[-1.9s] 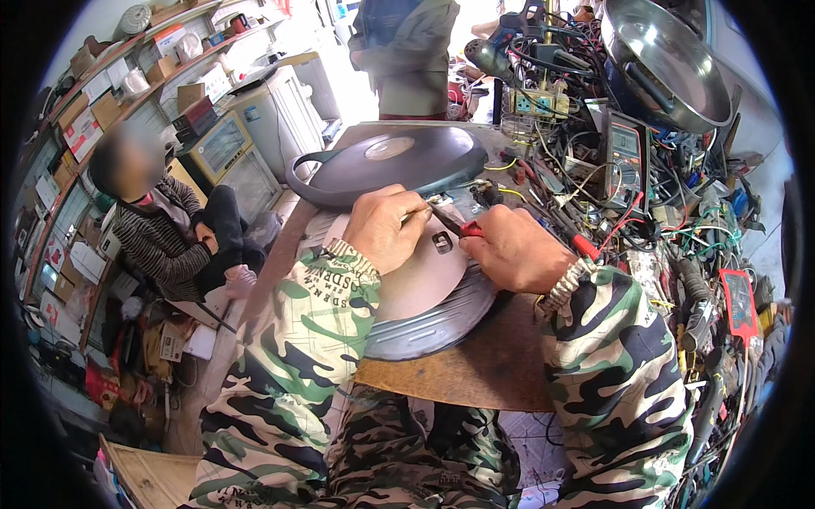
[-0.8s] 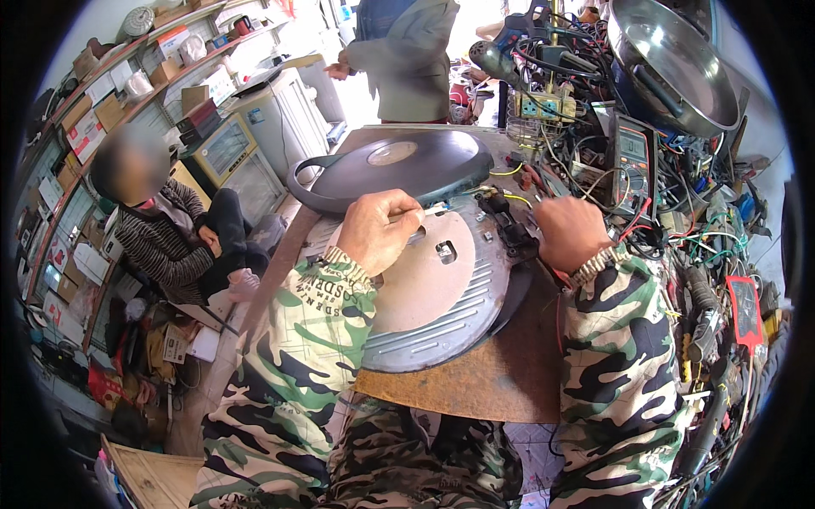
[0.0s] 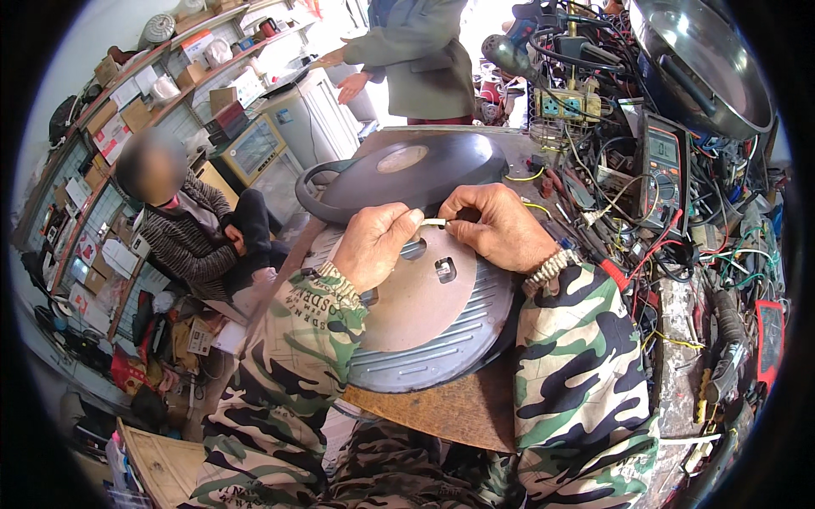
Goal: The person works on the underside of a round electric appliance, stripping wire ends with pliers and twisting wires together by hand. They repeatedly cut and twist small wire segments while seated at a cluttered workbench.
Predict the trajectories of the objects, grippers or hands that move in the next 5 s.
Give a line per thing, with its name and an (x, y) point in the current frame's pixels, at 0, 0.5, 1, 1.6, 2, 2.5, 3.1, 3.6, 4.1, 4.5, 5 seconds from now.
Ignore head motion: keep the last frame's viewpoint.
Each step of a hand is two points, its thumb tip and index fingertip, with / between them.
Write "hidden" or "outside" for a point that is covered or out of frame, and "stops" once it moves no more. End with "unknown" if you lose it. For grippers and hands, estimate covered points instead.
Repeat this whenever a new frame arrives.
wire with white insulating sleeve: (432, 223) (412, 211) (406, 222) (408, 216) (415, 224) (414, 217) (424, 211) (435, 214) (414, 223) (425, 217) (425, 219)
left hand: (416, 215)/(410, 240) (387, 230)/(383, 212) (396, 225)/(391, 216) (378, 219)/(377, 223) (394, 226)/(392, 194) (398, 228)/(397, 215) (409, 218)/(403, 217) (423, 222)/(413, 223) (412, 234)/(405, 222) (419, 226)/(402, 225) (407, 228)/(404, 221)
right hand: (453, 229)/(448, 222) (452, 213)/(449, 210) (428, 228)/(432, 222) (436, 228)/(439, 221) (441, 224)/(440, 217) (438, 222)/(434, 212) (439, 214)/(439, 211) (453, 212)/(449, 206) (432, 221)/(428, 214) (445, 215)/(441, 209) (446, 216)/(442, 208)

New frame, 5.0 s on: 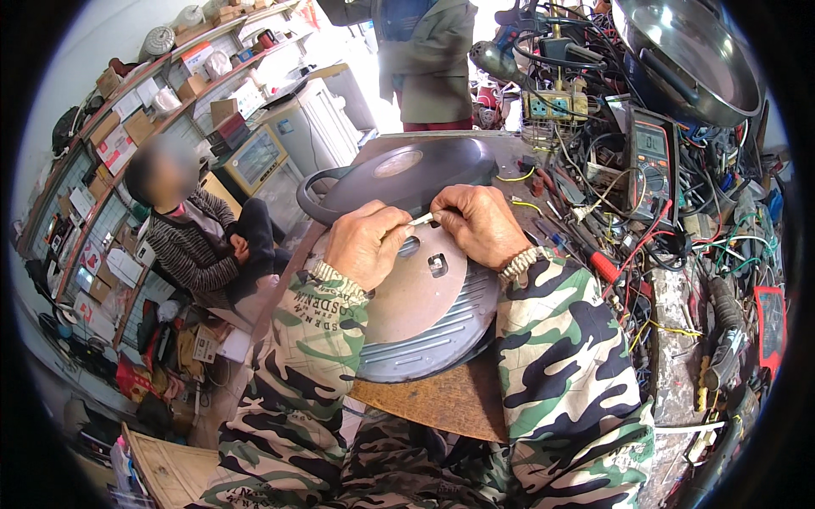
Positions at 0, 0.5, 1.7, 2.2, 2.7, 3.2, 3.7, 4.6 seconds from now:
wire with white insulating sleeve: (422, 220) (411, 227) (421, 221) (416, 223) (406, 226) (416, 221) (423, 221) (423, 223)
right hand: (442, 216)/(438, 209) (436, 221)/(434, 214) (436, 220)/(434, 213) (435, 221)/(432, 217) (423, 227)/(426, 223) (427, 221)/(430, 217) (436, 220)/(433, 216) (443, 220)/(441, 214)

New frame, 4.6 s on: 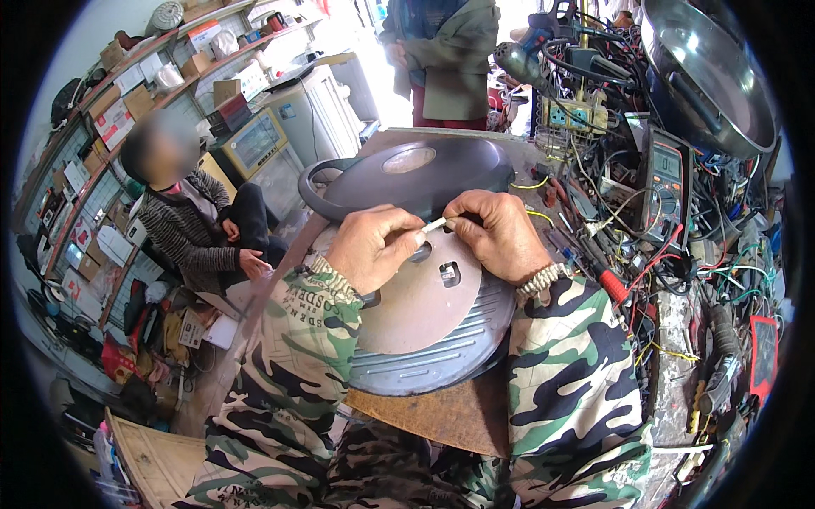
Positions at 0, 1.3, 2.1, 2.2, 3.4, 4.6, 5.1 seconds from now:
red-handled pliers: (560, 197) (560, 197) (560, 197) (560, 197) (597, 239) (601, 239) (468, 255)
left hand: (418, 234)/(417, 227) (411, 247)/(407, 233) (426, 233)/(412, 233) (428, 233)/(415, 233) (437, 226)/(424, 224) (434, 228)/(424, 223) (426, 236)/(419, 227)
right hand: (455, 224)/(453, 217) (441, 223)/(437, 216) (589, 222)/(592, 213) (586, 243)/(592, 232) (595, 242)/(603, 238) (605, 245)/(610, 243) (507, 270)/(524, 280)

